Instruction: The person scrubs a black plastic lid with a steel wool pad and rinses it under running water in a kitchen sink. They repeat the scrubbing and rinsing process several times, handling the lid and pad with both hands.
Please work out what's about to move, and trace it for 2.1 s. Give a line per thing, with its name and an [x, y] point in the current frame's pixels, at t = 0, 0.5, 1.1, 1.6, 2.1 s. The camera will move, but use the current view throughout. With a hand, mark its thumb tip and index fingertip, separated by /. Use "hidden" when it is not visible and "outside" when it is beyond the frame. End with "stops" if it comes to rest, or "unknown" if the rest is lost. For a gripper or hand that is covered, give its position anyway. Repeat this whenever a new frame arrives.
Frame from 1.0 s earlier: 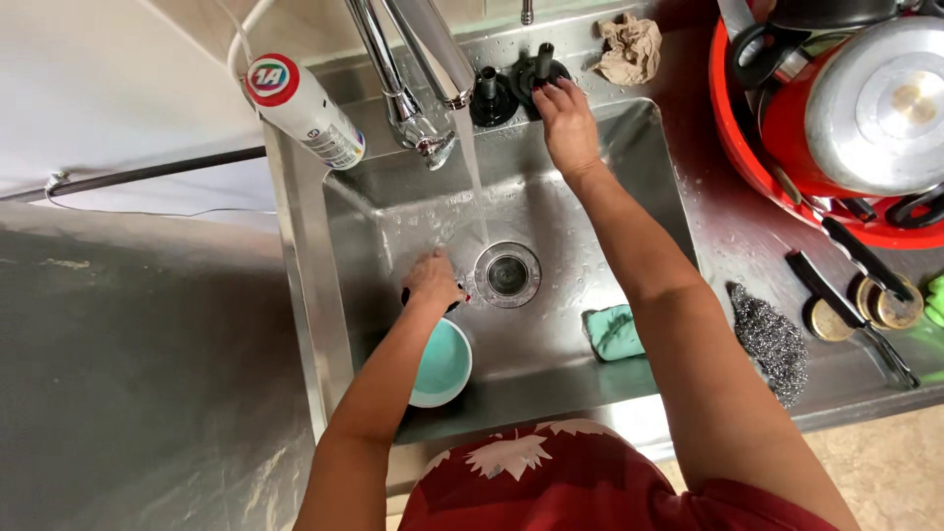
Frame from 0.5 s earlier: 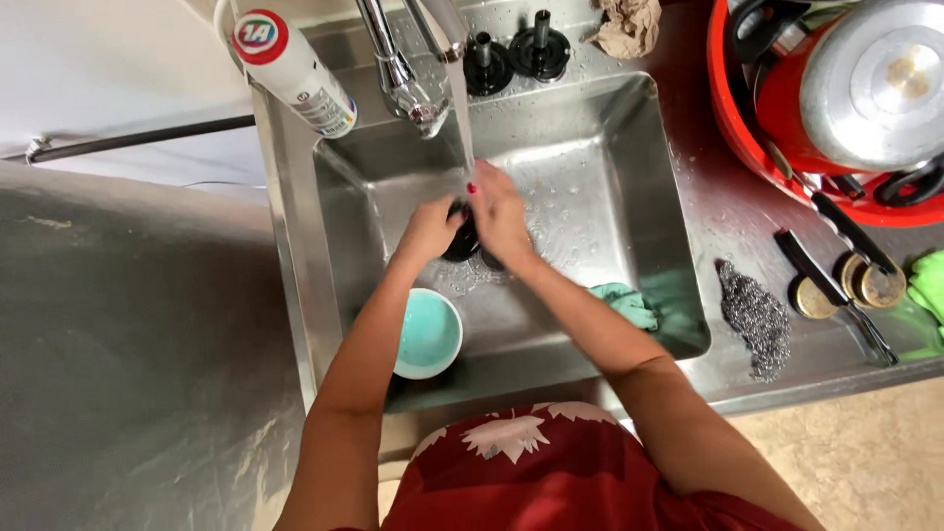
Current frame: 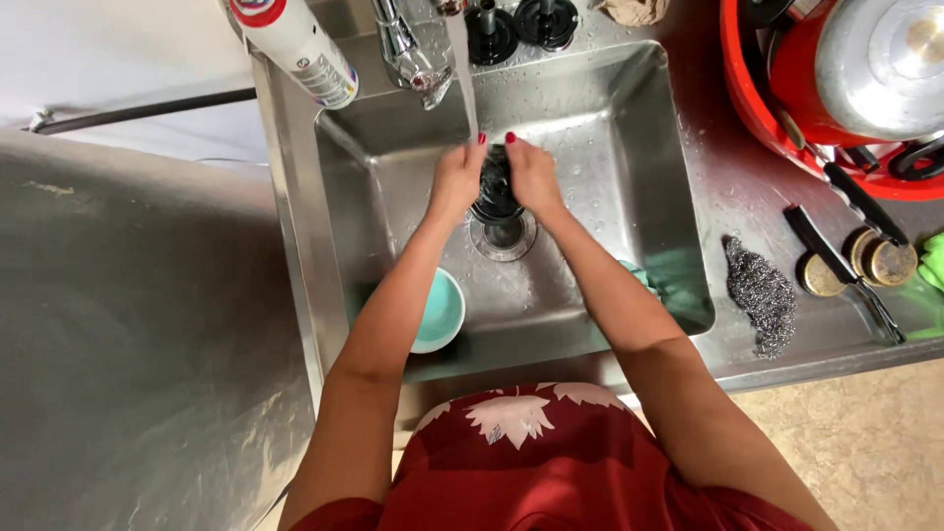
round black plastic lid: [497, 184] [514, 181] [517, 170] [509, 165] [498, 186]
left hand: [482, 141]/[487, 162] [504, 148]/[503, 150] [477, 132]/[505, 131] [489, 146]/[493, 126] [479, 150]/[481, 154]
right hand: [506, 137]/[498, 154] [550, 177]/[538, 165] [556, 167]/[545, 158] [492, 184]/[544, 128] [517, 144]/[507, 163]

